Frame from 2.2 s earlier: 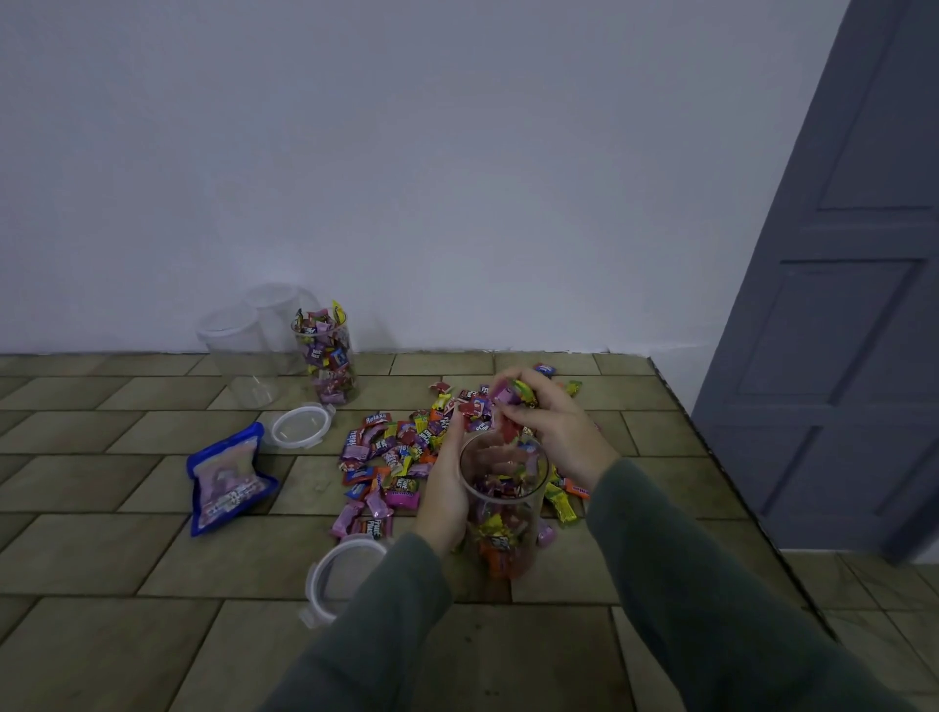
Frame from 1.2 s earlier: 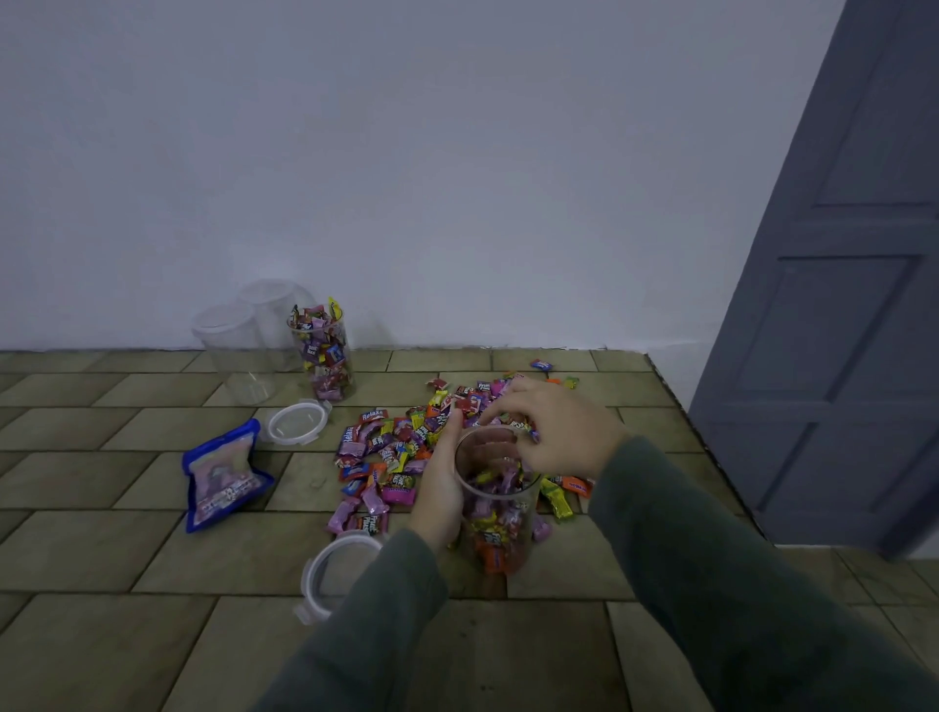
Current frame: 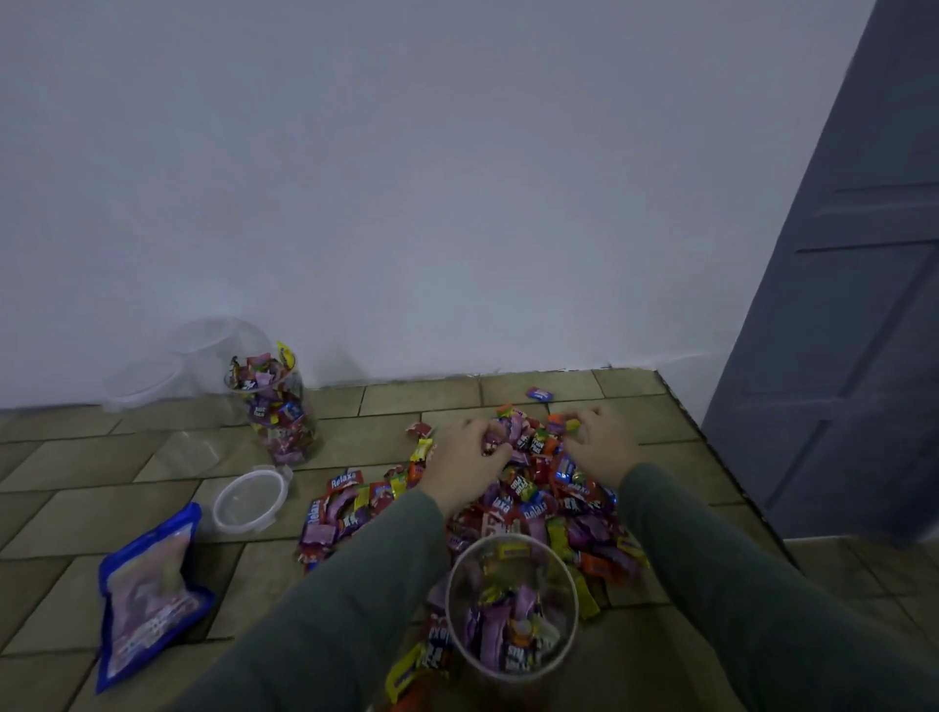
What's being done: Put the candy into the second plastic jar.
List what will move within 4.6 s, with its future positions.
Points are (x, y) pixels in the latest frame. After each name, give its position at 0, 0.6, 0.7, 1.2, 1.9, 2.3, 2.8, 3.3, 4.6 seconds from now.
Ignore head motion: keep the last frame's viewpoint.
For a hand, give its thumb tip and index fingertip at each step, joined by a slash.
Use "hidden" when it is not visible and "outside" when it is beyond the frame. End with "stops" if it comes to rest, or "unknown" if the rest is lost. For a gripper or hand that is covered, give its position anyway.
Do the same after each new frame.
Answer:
handful of pink and yellow candies: hidden hidden hidden hidden (469, 399) (438, 417) (419, 451) (444, 535) hidden
handful of wrapped candies: hidden hidden hidden (514, 419) (506, 403) (501, 392) (532, 396) (564, 444) (561, 455)
left hand: (510, 443)/(507, 436) (520, 420)/(506, 398) (511, 422)/(505, 400) (482, 418)/(489, 409) (476, 399)/(474, 393) (448, 408)/(439, 401) (438, 435)/(430, 430) (475, 512)/(466, 508) (480, 547)/(488, 499)
right hand: (564, 437)/(559, 418) (524, 412)/(523, 392) (521, 411)/(520, 392) (501, 417)/(509, 412) (488, 400)/(494, 401) (480, 384)/(479, 383) (528, 365)/(518, 371) (578, 410)/(552, 425) (584, 427)/(561, 431)

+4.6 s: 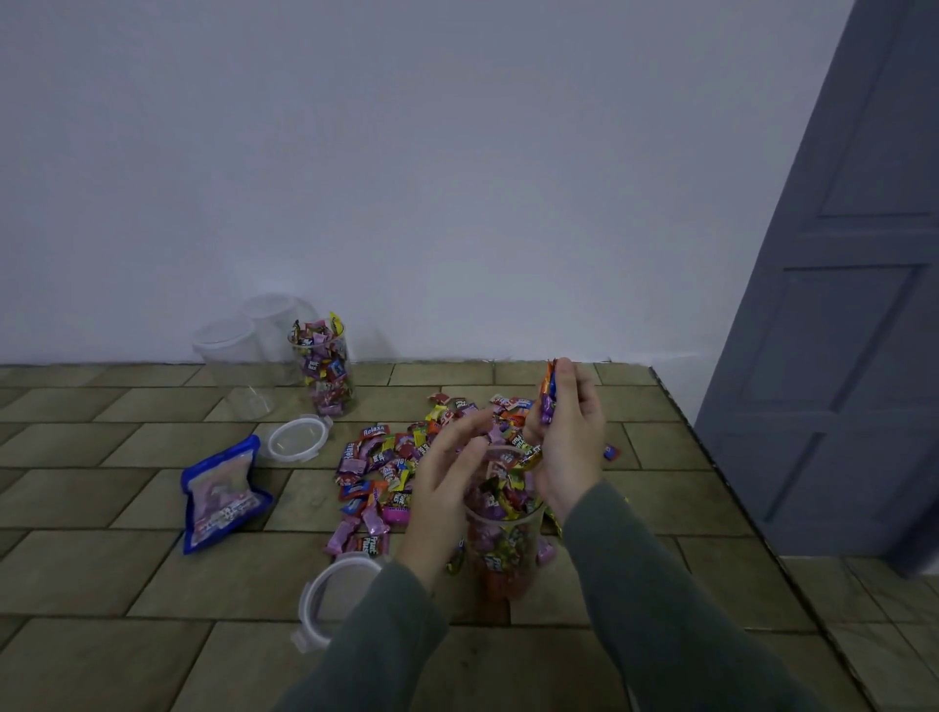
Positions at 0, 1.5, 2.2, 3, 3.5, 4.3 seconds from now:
handful of wrapped candies: (549, 393) (498, 479) hidden hidden hidden hidden
left hand: (482, 439)/(490, 416) (459, 440)/(511, 462) (452, 440)/(509, 460) (463, 406)/(487, 425) (482, 401)/(454, 383) (469, 398)/(470, 394)
right hand: (563, 361)/(547, 367) (503, 438)/(481, 419) (497, 493)/(479, 483) (509, 399)/(506, 388) (492, 401)/(500, 383) (503, 406)/(489, 398)

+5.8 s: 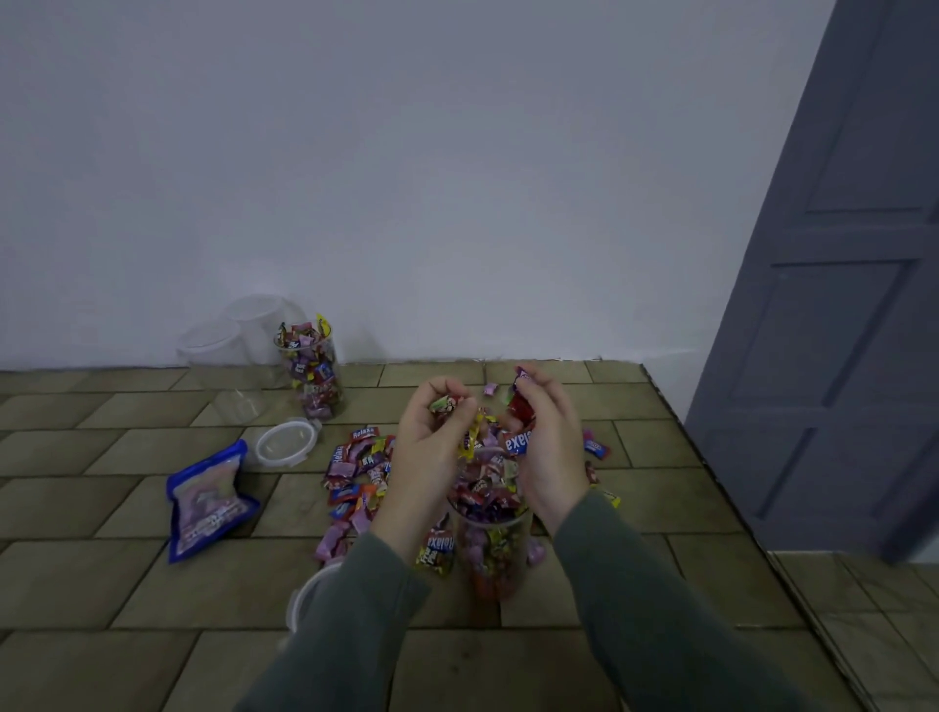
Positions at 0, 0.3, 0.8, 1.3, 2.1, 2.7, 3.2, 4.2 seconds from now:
handful of wrapped candies: (521, 402) (526, 406) (520, 411) (488, 477) (495, 500) hidden hidden hidden
handful of wrapped candies: hidden hidden hidden hidden hidden (473, 413) (486, 415) (451, 386)
handful of orange and mixed candies: hidden hidden hidden hidden hidden (527, 414) (517, 411) (497, 376)
left hand: (474, 403)/(471, 401) (482, 419)/(480, 412) (438, 432)/(501, 462) (452, 434)/(490, 448) (455, 439)/(494, 451) (480, 418)/(470, 403) (484, 422)/(486, 402) (455, 381)/(463, 378)
right hand: (512, 382)/(509, 371) (522, 384)/(520, 370) (517, 386)/(511, 373) (470, 494)/(463, 478) (466, 463)/(453, 457) (504, 424)/(531, 400) (522, 425)/(522, 409) (488, 376)/(482, 365)

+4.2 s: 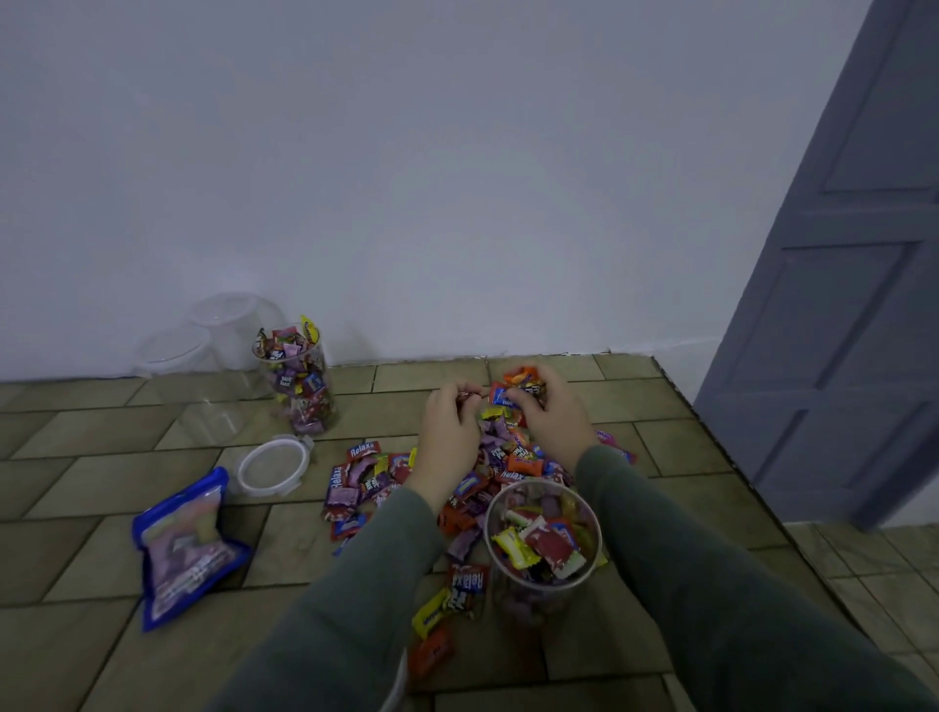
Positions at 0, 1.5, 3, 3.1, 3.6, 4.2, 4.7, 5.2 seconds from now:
handful of orange and mixed candies: (522, 388) (594, 413) (542, 461) (541, 482) (540, 528) hidden hidden hidden
left hand: (472, 393)/(482, 390) (533, 456)/(540, 461) (497, 447)/(549, 461) (497, 444)/(549, 464) (510, 453)/(555, 477) (507, 451)/(555, 479) (509, 451)/(554, 471) (487, 466)/(502, 486)
right hand: (511, 388)/(505, 376) (584, 399)/(590, 382) (525, 472)/(510, 460) (522, 484)/(509, 480) (519, 514)/(506, 472) (526, 529)/(502, 492) (546, 501)/(529, 483) (562, 534)/(552, 459)

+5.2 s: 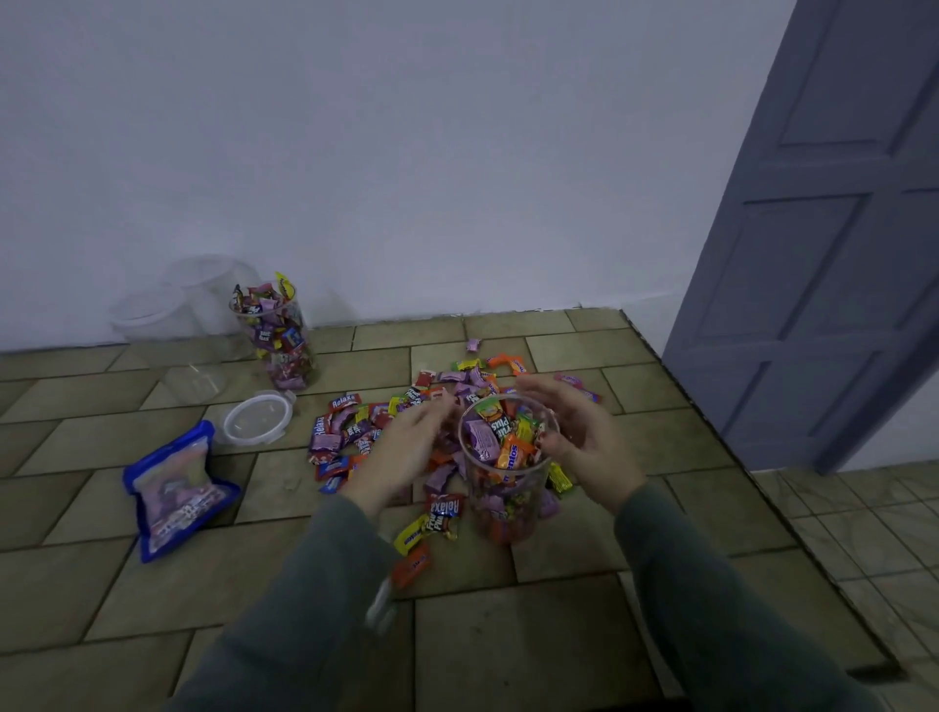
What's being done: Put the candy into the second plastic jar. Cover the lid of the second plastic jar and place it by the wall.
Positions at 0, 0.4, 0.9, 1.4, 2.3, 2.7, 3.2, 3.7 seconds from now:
clear plastic jar: (506, 468) (508, 468) (495, 451) (486, 428) (385, 275) (380, 292) stops
round plastic lid: (380, 605) (380, 605) (339, 562) (351, 552) (366, 348) (380, 362) stops
left hand: (457, 398)/(473, 418) (369, 527)/(380, 518) (373, 523)/(378, 516) (381, 516)/(386, 504) (347, 356)/(344, 351) (361, 348)/(361, 354) (237, 316)/(234, 316) (205, 341)/(135, 326)
right hand: (518, 438)/(514, 384) (491, 503)/(516, 422) (472, 474)/(506, 403) (469, 448)/(489, 391) (358, 277)/(391, 251) (355, 293)/(385, 270) (273, 264)/(265, 251) (188, 324)/(156, 295)

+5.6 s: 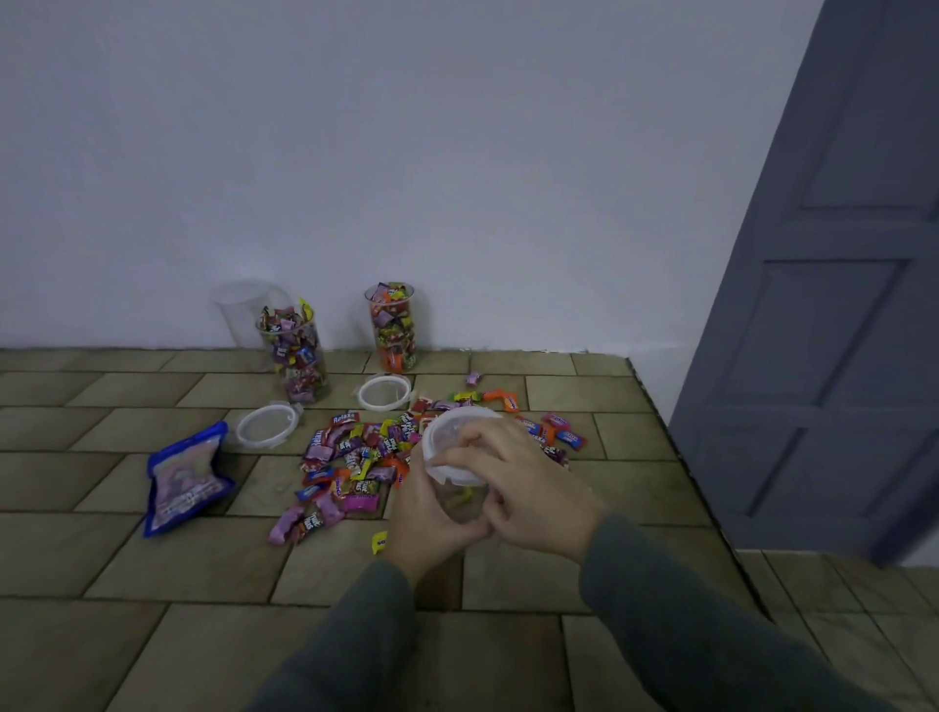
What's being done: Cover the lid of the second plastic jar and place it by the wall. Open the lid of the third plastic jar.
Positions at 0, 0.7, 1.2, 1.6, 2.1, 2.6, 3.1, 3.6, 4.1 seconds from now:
clear plastic jar: (461, 483) (468, 462) (481, 466) (453, 485) (456, 482) (452, 467) (451, 462) (451, 463) (455, 474)
round plastic lid: (465, 443) (468, 428) (482, 425) (453, 451) (454, 445) (445, 419) (542, 461) (533, 575) (544, 565)
left hand: (497, 513)/(456, 446) (465, 471)/(462, 431) (451, 489)/(447, 479) (483, 507)/(464, 457) (481, 515)/(459, 448) (476, 508)/(445, 429) (473, 507)/(444, 431) (477, 509)/(444, 439) (454, 533)/(445, 438)
right hand: (495, 489)/(436, 455) (435, 476)/(414, 417) (406, 442)/(414, 438) (401, 406)/(424, 427) (389, 388)/(409, 405) (439, 442)/(455, 418) (549, 416)/(549, 458) (508, 526)/(528, 539) (512, 505)/(535, 510)

